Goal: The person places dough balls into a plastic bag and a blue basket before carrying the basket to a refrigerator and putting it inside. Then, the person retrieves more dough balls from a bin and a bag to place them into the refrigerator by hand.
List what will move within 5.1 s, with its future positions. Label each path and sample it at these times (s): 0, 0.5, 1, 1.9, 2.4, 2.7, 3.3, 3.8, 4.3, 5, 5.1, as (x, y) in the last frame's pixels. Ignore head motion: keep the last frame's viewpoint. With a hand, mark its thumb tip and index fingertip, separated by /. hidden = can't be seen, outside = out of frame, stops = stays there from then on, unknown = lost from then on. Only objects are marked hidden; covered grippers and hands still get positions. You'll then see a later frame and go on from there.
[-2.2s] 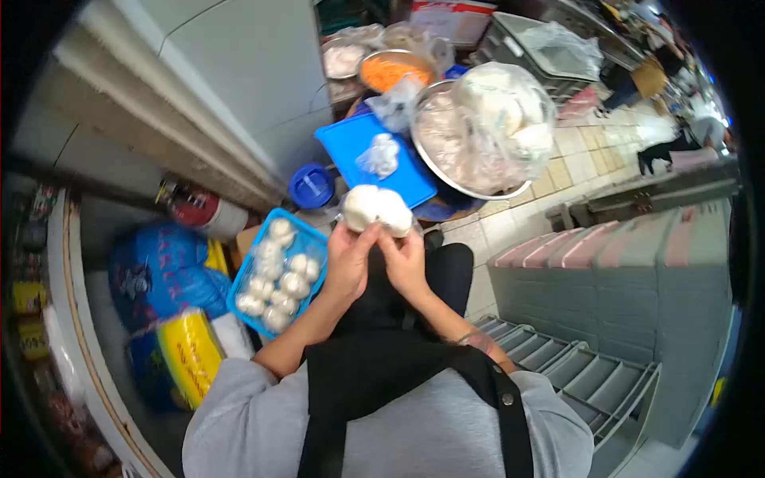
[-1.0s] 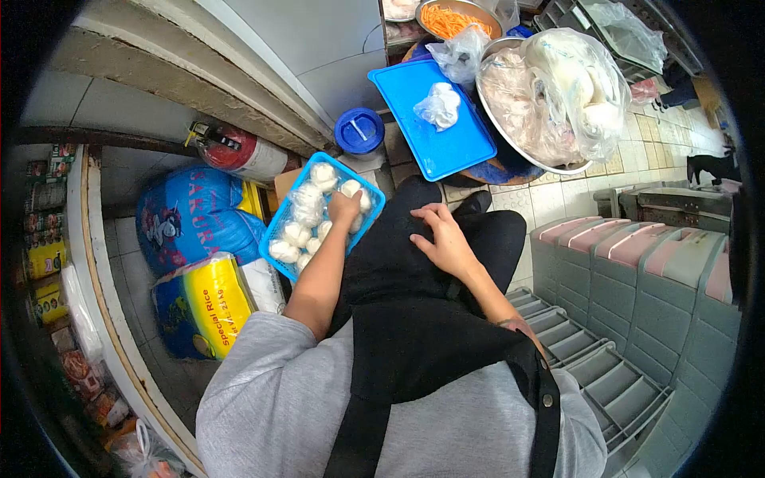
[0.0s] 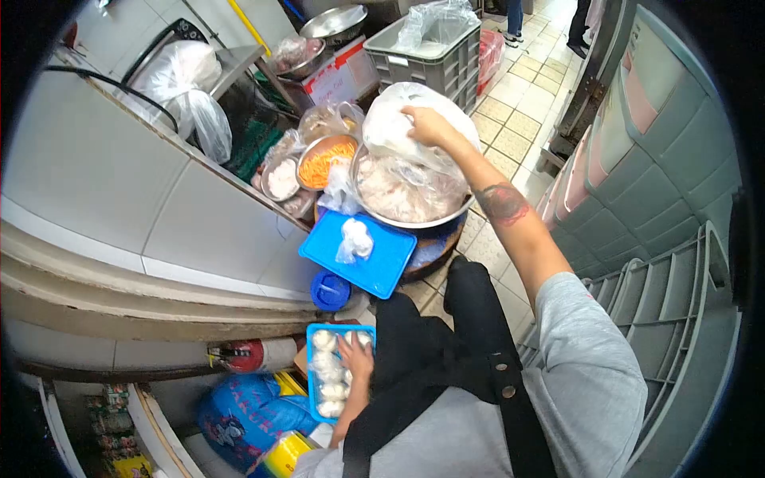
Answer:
plastic-wrapped dough ball: hidden hidden hidden hidden (429, 161) (430, 152) (364, 302) (424, 316) (350, 309) (404, 320) (406, 323)
left hand: (369, 344)/(353, 332) (351, 353)/(337, 348) (354, 355)/(345, 353) (347, 358)/(341, 357) (344, 333)/(341, 329) (355, 311)/(353, 305) (384, 316)/(363, 288) (425, 345)/(423, 340) (335, 305)/(332, 307) (336, 360)/(313, 356) (333, 361)/(310, 358)
right hand: (412, 132)/(401, 113) (396, 139)/(395, 130) (376, 143)/(376, 127) (399, 117)/(402, 114) (445, 147)/(445, 139) (451, 150)/(453, 141) (379, 278)/(385, 277) (417, 301)/(410, 307) (364, 303)/(360, 290) (408, 302)/(398, 313) (411, 304)/(398, 319)

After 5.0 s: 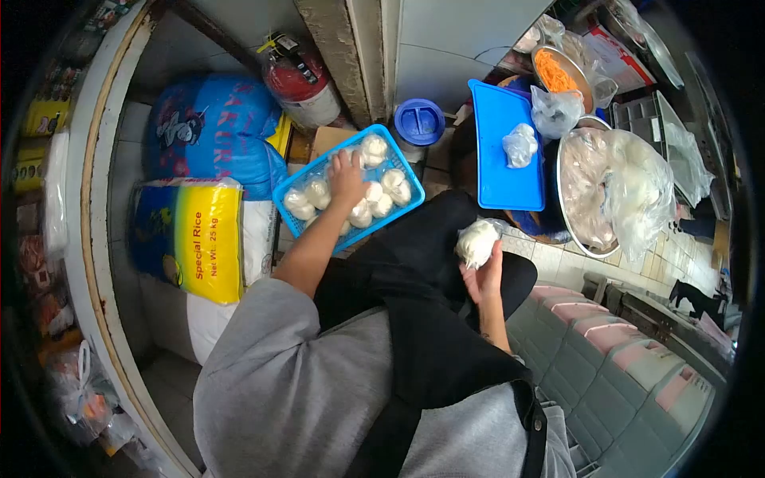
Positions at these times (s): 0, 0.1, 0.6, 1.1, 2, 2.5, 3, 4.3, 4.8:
plastic-wrapped dough ball: (477, 244) (475, 247) (480, 251) (476, 251) (473, 250) (474, 250) (473, 249) (473, 251) (383, 141)
plastic-wrapped dough ball: (342, 167) (344, 163) (330, 164) (327, 172) (339, 171) stops
plastic-wrapped dough ball: (374, 149) (374, 149) (374, 149) (374, 149) (374, 149) (374, 149) (374, 149) (367, 148) (330, 192)
left hand: (367, 179)/(355, 152) (362, 178)/(349, 151) (317, 173)/(315, 164) (314, 178)/(319, 161) (369, 173)/(364, 162) (374, 175)/(357, 162) (373, 175)/(367, 157) (372, 154)/(360, 139) (330, 202)/(321, 181)
right hand: (500, 241)/(478, 232) (499, 245)/(473, 235) (500, 250)/(479, 240) (496, 251)/(478, 240) (494, 249)/(476, 239) (494, 249)/(477, 238) (494, 248)/(476, 238) (488, 252)/(475, 239) (379, 150)/(398, 128)

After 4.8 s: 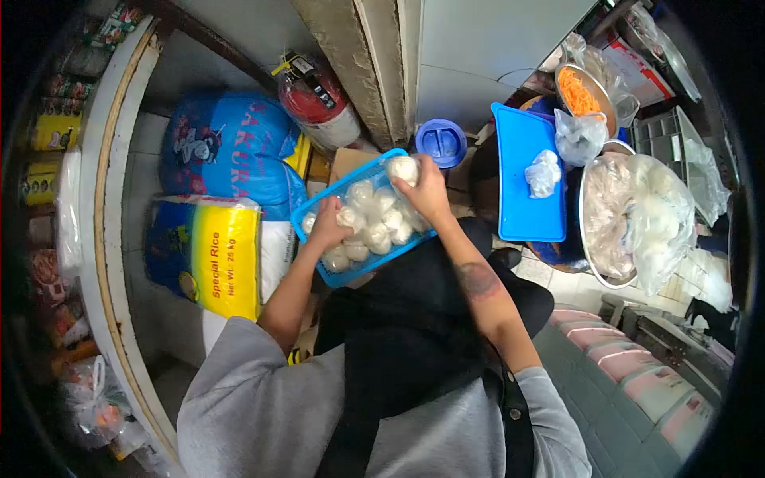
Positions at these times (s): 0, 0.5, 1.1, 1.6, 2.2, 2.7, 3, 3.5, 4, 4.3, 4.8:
large clear plastic bag of dough balls: (661, 219) (661, 219) (661, 219) (667, 236) (662, 209) (656, 218) stops
plastic-wrapped dough ball: hidden hidden hidden hidden hidden (675, 278) (618, 328) (527, 335) (531, 299) (560, 310) (523, 294)
left hand: (348, 229)/(340, 207) (369, 231)/(365, 203) (368, 230)/(363, 202) (388, 235)/(388, 201) (354, 240)/(340, 215) (401, 219)/(398, 194) (545, 298)/(554, 264) (517, 344)/(540, 299) (520, 328)/(544, 339) (557, 329)/(567, 292) (530, 278)/(532, 272)
right hand: (399, 180)/(419, 156) (407, 187)/(407, 171) (517, 238)/(524, 225) (654, 216)/(659, 191) (662, 183)/(678, 184) (676, 291)/(676, 297) (636, 328)/(636, 330) (541, 349)/(550, 337) (539, 278)/(533, 275) (575, 302)/(608, 271) (556, 296)/(550, 288)

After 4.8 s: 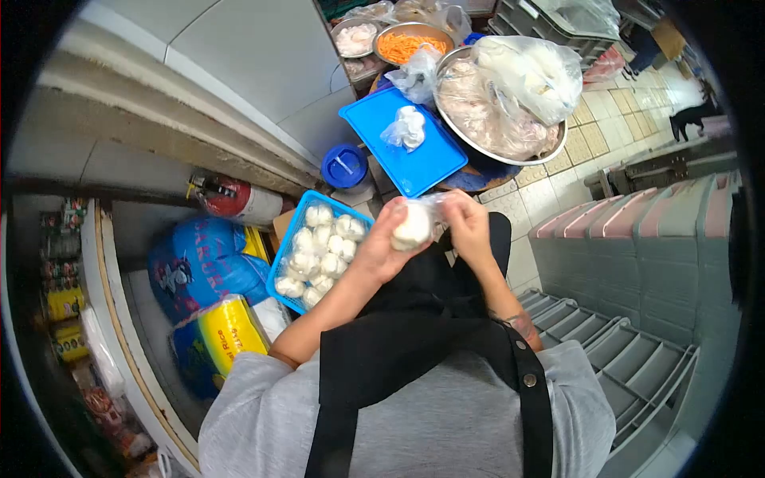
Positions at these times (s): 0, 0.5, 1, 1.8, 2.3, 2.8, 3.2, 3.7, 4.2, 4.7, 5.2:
plastic-wrapped dough ball: (411, 223) (411, 220) (374, 221) (412, 236) (410, 236) (412, 236) (412, 236) (411, 236) (376, 217) (318, 230) (309, 251)
left hand: (400, 207)/(410, 203) (423, 233)/(399, 206) (357, 219)/(356, 209) (311, 278)/(297, 263) (320, 274)/(302, 254) (319, 248)/(307, 233) (318, 248)/(304, 239) (327, 238)/(317, 232) (318, 246)/(316, 232) (310, 264)/(307, 247) (311, 272)/(299, 242)
right hand: (441, 204)/(437, 203) (429, 228)/(436, 209) (378, 241)/(387, 210) (431, 231)/(415, 226) (430, 229)/(412, 225) (431, 230)/(414, 227) (431, 229)/(414, 227) (430, 228)/(413, 226) (394, 208)/(374, 204) (317, 235)/(326, 221) (310, 246)/(307, 236)

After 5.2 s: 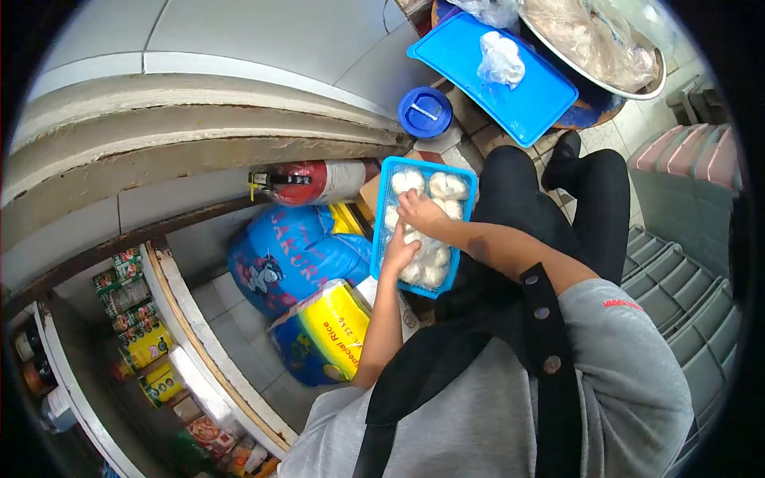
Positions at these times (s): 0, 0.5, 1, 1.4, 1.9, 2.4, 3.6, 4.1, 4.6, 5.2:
plastic-wrapped dough ball: (412, 221) (414, 211) (427, 207) (432, 212) (434, 240) (486, 251) (541, 246) (466, 200) (469, 214) (486, 211)
left hand: (418, 244)/(398, 212) (420, 237)/(395, 205) (419, 228)/(412, 191) (414, 222)/(417, 191) (428, 234)/(430, 217) (484, 228)/(491, 228) (551, 259)/(543, 236) (465, 188)/(444, 191) (466, 223)/(454, 207) (429, 196)/(395, 175)
right hand: (413, 215)/(406, 204) (424, 219)/(406, 206) (447, 215)/(428, 206) (486, 209)/(476, 201) (471, 237)/(460, 203) (484, 232)/(484, 219) (528, 211)/(513, 182) (482, 214)/(472, 209) (472, 210)/(468, 205) (491, 216)/(490, 198)

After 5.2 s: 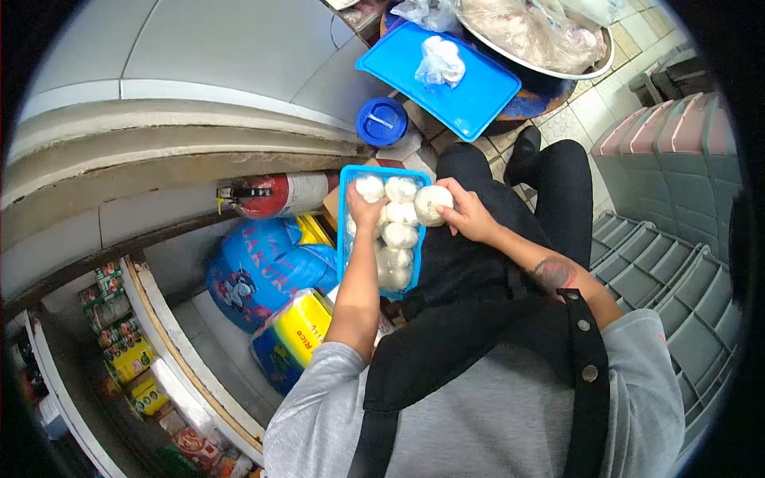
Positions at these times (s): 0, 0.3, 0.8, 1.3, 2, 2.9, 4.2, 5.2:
plastic-wrapped dough ball: (369, 188) (373, 188) (386, 191) (386, 191) (386, 191) (386, 191) (386, 191) hidden
plastic-wrapped dough ball: (433, 204) (431, 204) (431, 203) (431, 202) (428, 201) (424, 201) (413, 193) (362, 195)
left hand: (387, 200)/(354, 183) (382, 199)/(363, 182) (383, 206)/(367, 185) (379, 217)/(369, 194) (385, 216)/(363, 203) (372, 216)/(371, 201) (373, 196)/(379, 195) (371, 215)/(368, 211)
right hand: (437, 209)/(436, 192) (435, 208)/(434, 191) (435, 207)/(434, 191) (435, 206)/(433, 191) (432, 204)/(430, 190) (427, 203)/(426, 190) (417, 195)/(417, 182) (363, 190)/(354, 188)

